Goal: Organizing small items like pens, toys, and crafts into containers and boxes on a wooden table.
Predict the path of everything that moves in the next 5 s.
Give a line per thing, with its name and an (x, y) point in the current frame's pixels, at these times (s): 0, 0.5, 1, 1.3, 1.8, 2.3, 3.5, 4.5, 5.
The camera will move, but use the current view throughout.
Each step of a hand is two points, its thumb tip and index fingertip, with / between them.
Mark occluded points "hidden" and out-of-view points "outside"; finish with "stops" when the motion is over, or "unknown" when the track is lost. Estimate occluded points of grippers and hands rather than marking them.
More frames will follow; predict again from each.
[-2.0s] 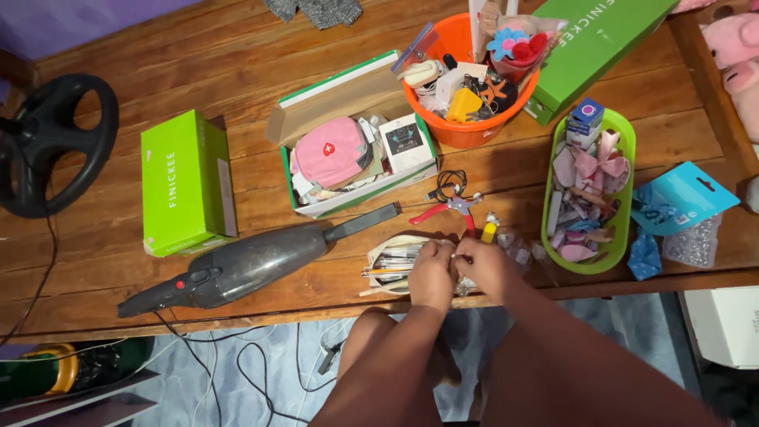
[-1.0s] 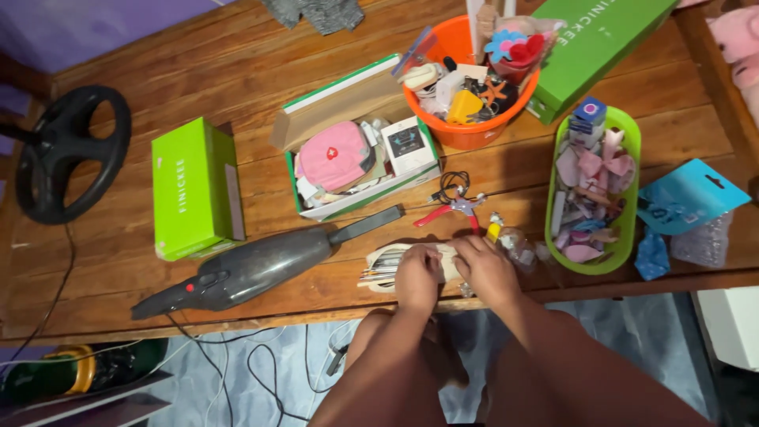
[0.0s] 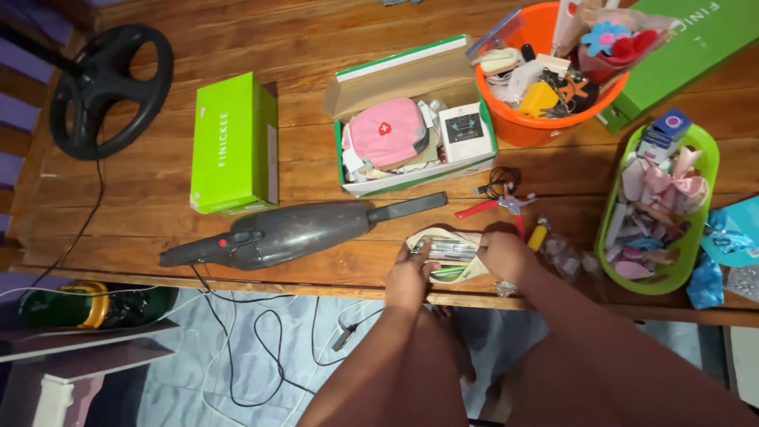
cream floral pencil pouch: (451, 255) (464, 253) (458, 252) (464, 250) (470, 254) (468, 254) (459, 249) (445, 258) (445, 253)
yellow pencil: hidden hidden hidden hidden (428, 264) (420, 268) (376, 225) stops
pale wooden stick: hidden hidden hidden hidden hidden (422, 272) (348, 269) stops
left hand: (437, 264)/(430, 241) (447, 264)/(438, 242) (415, 267)/(406, 261) (414, 268)/(408, 264) (418, 272)/(414, 265) (410, 277)/(409, 268) (424, 284)/(425, 263) (493, 247)/(495, 244) (497, 246)/(501, 242)
right hand: (481, 250)/(481, 250) (500, 239)/(502, 247) (496, 242)/(498, 245) (440, 268)/(433, 266) (444, 267)/(432, 260) (440, 269)/(432, 260) (516, 247)/(510, 220) (498, 259)/(501, 249) (507, 256)/(511, 252)

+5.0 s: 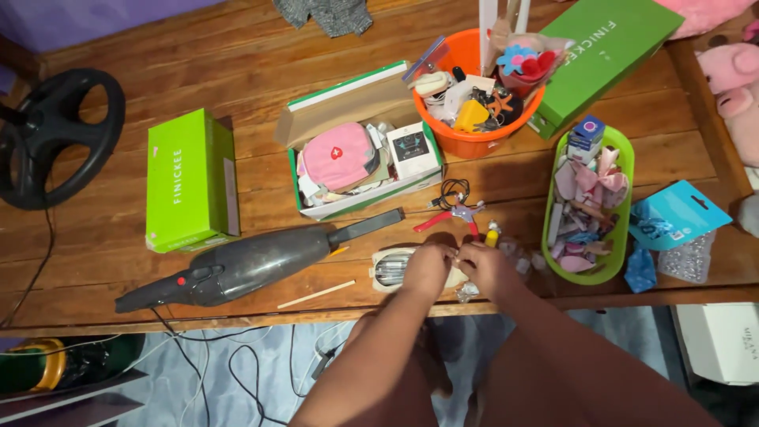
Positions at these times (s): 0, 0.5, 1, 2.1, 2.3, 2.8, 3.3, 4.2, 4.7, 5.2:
cream floral pencil pouch: (403, 268) (424, 270) (396, 277) (398, 272) (376, 248) (317, 269) (305, 298) (290, 353) (328, 367) (383, 367)
left hand: (450, 256)/(454, 253) (413, 267)/(404, 267) (429, 273)/(427, 276) (410, 286)/(413, 261) (399, 250)/(370, 217) (370, 229)/(378, 219) (351, 242)/(379, 218) (320, 241)/(380, 223) (329, 234)/(383, 218) (408, 270)/(421, 245)
right hand: (459, 265)/(463, 261) (438, 269)/(441, 263) (441, 278)/(437, 271) (422, 300)/(419, 254) (418, 270)/(422, 243) (396, 239)/(386, 224) (389, 247)/(391, 242) (356, 233)/(356, 228) (374, 265)/(374, 252) (399, 225)/(406, 219)

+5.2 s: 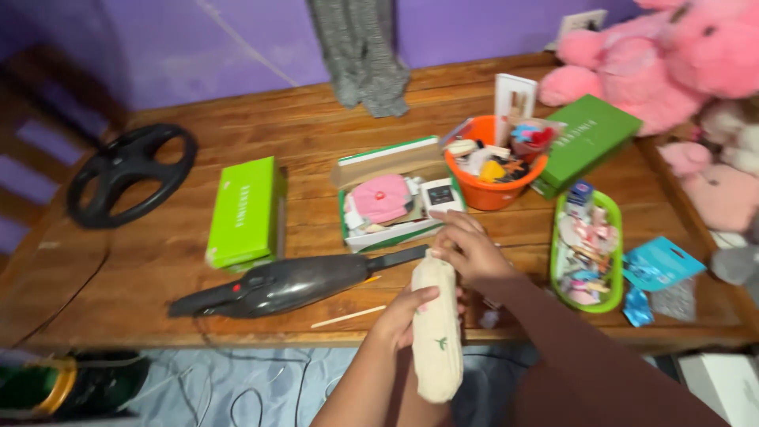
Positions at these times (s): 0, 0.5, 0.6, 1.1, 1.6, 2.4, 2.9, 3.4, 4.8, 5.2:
cream floral pencil pouch: (436, 326) (448, 302) (448, 299) (429, 290) (415, 252) stops
lime green oval basket: (587, 250) (594, 254) (590, 256) (574, 258) (464, 288) (459, 289) (465, 292) stops
small blue and white box: (579, 198) (579, 198) (579, 198) (579, 198) (579, 198) (579, 198) (579, 198) (579, 198) (579, 198) (454, 246)
pink ribbon bow: (593, 232) (593, 232) (593, 232) (593, 232) (593, 232) (593, 232) (593, 232) (593, 232) (528, 256) (530, 255)
oval wooden keychain: hidden hidden hidden hidden hidden (512, 259) (572, 277) stops
small printed packet: hidden hidden hidden hidden hidden hidden (462, 274) (540, 284) hidden (547, 282)
left hand: (439, 291)/(449, 276) (436, 284)/(430, 287) (428, 282)/(424, 280) (399, 273)/(378, 284) (437, 307)/(437, 290) (431, 296)/(433, 287) (455, 269)/(458, 273) (445, 297)/(451, 288) (386, 293)/(367, 265) (455, 252)/(454, 222)
right hand: (436, 251)/(441, 248) (599, 291)/(628, 283) (598, 292)/(618, 282) (599, 305)/(606, 289) (505, 306)/(505, 290) (510, 267)/(510, 257) (513, 274)/(524, 264) (541, 286)/(555, 272) (521, 275)/(526, 261) (451, 265)/(452, 230)

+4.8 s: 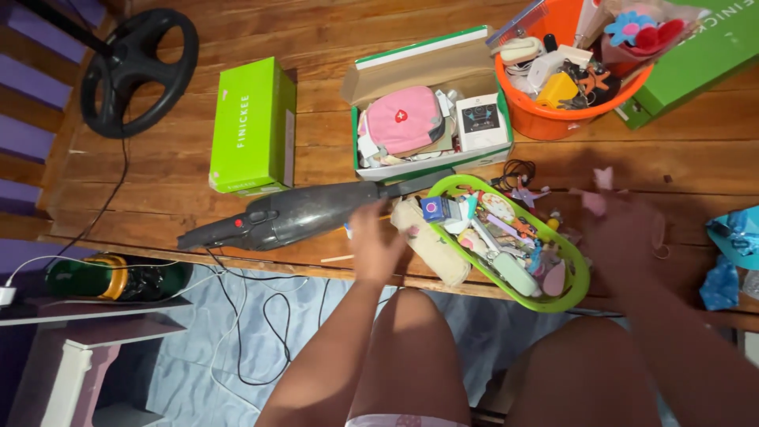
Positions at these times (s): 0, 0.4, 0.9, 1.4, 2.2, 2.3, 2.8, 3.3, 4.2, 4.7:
small blue and white box: (438, 210) (504, 178) (679, 208) (650, 177) stops
round lilac and teal item: hidden hidden hidden (485, 226) (624, 246) (631, 233) stops
bunch of white pens: hidden hidden hidden hidden hidden hidden (505, 217) (462, 236) (417, 274) (416, 272)
left hand: (408, 233)/(385, 201) (499, 196)/(503, 153) (462, 225)/(456, 204) (474, 235)/(469, 206) (449, 230)/(457, 219) (466, 223)/(479, 215) (481, 220)/(488, 212) (472, 239)/(492, 247) (401, 272)/(412, 262) (397, 275)/(408, 258)
right hand: (583, 213)/(594, 194) (491, 208)/(499, 160) (645, 211)/(679, 205) (472, 246)/(479, 208) (640, 242)/(653, 239) (645, 236)/(663, 219) (550, 209)/(546, 194) (518, 190)/(502, 185) (483, 246)/(467, 224) (503, 249)/(499, 241)

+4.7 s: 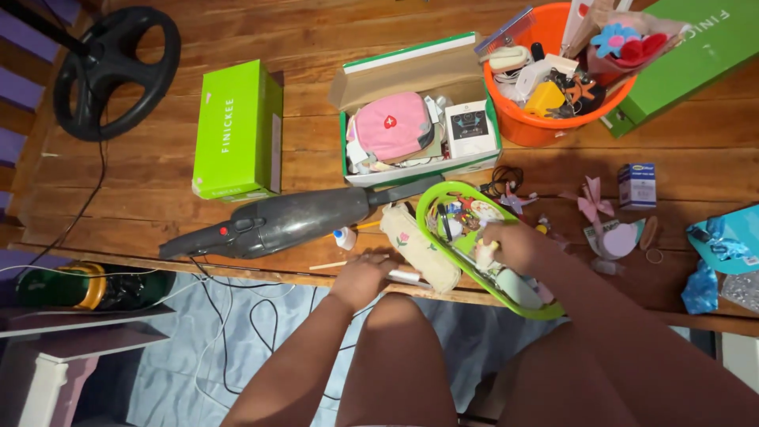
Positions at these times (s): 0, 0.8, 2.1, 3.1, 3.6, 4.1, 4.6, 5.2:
bunch of white pens: (404, 278) hidden (407, 278) (371, 261) (350, 258) stops
black pen: hidden hidden (405, 219) (338, 254) (361, 239) (385, 223) (410, 206) (402, 167)
white marker with dark band: hidden hidden (452, 202) (491, 219) stops
small white round container: hidden hidden (446, 232) (446, 232) (446, 232) (435, 219) (425, 208) (413, 158)
left hand: (386, 281)/(398, 263) (445, 226)/(445, 226) (421, 217)/(412, 222) (345, 273)/(335, 266) (420, 237)/(415, 229) (455, 226)/(455, 227) (426, 211)/(421, 208) (406, 166)/(400, 160)
right hand: (492, 254)/(487, 246) (515, 242)/(512, 238) (483, 190)/(487, 186) (472, 232)/(461, 220) (496, 220)/(493, 212) (482, 249)/(478, 244) (477, 218)/(475, 209) (475, 186)/(476, 208)

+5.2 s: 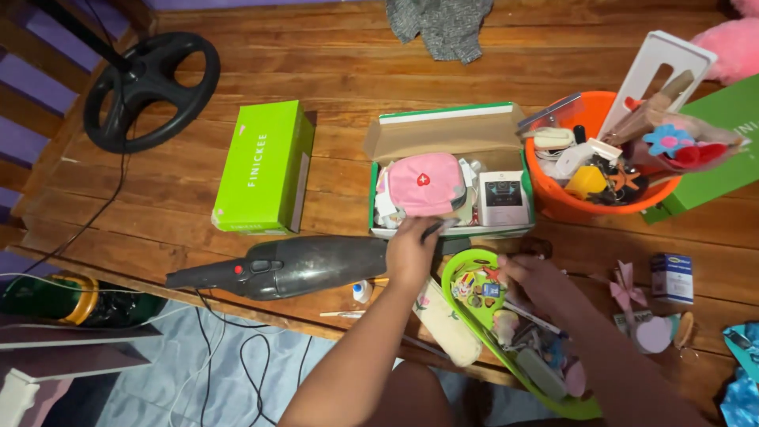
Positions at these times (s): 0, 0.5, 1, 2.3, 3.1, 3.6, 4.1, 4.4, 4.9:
black pen: (432, 230) (437, 252) hidden (453, 287) (444, 265) (445, 263) hidden hidden hidden
small multicolored trinket: (464, 285) (464, 285) hidden (464, 289) (469, 271) (531, 288) (542, 343) (542, 343) hidden
left hand: (436, 229)/(431, 223) (431, 257)/(436, 245) (462, 289)/(457, 283) (465, 305)/(454, 295) (459, 283)/(450, 280) (453, 275)/(456, 266) (507, 331)/(525, 316) (522, 296)/(535, 281) (467, 292)/(472, 287)
right hand: (505, 260)/(502, 281) (477, 214)/(473, 191) (482, 313)/(482, 309) (533, 271)/(520, 266) (558, 227)/(552, 216) (550, 272)/(544, 267) (525, 315)/(529, 322) (602, 340)/(618, 314) (564, 333)/(567, 323)

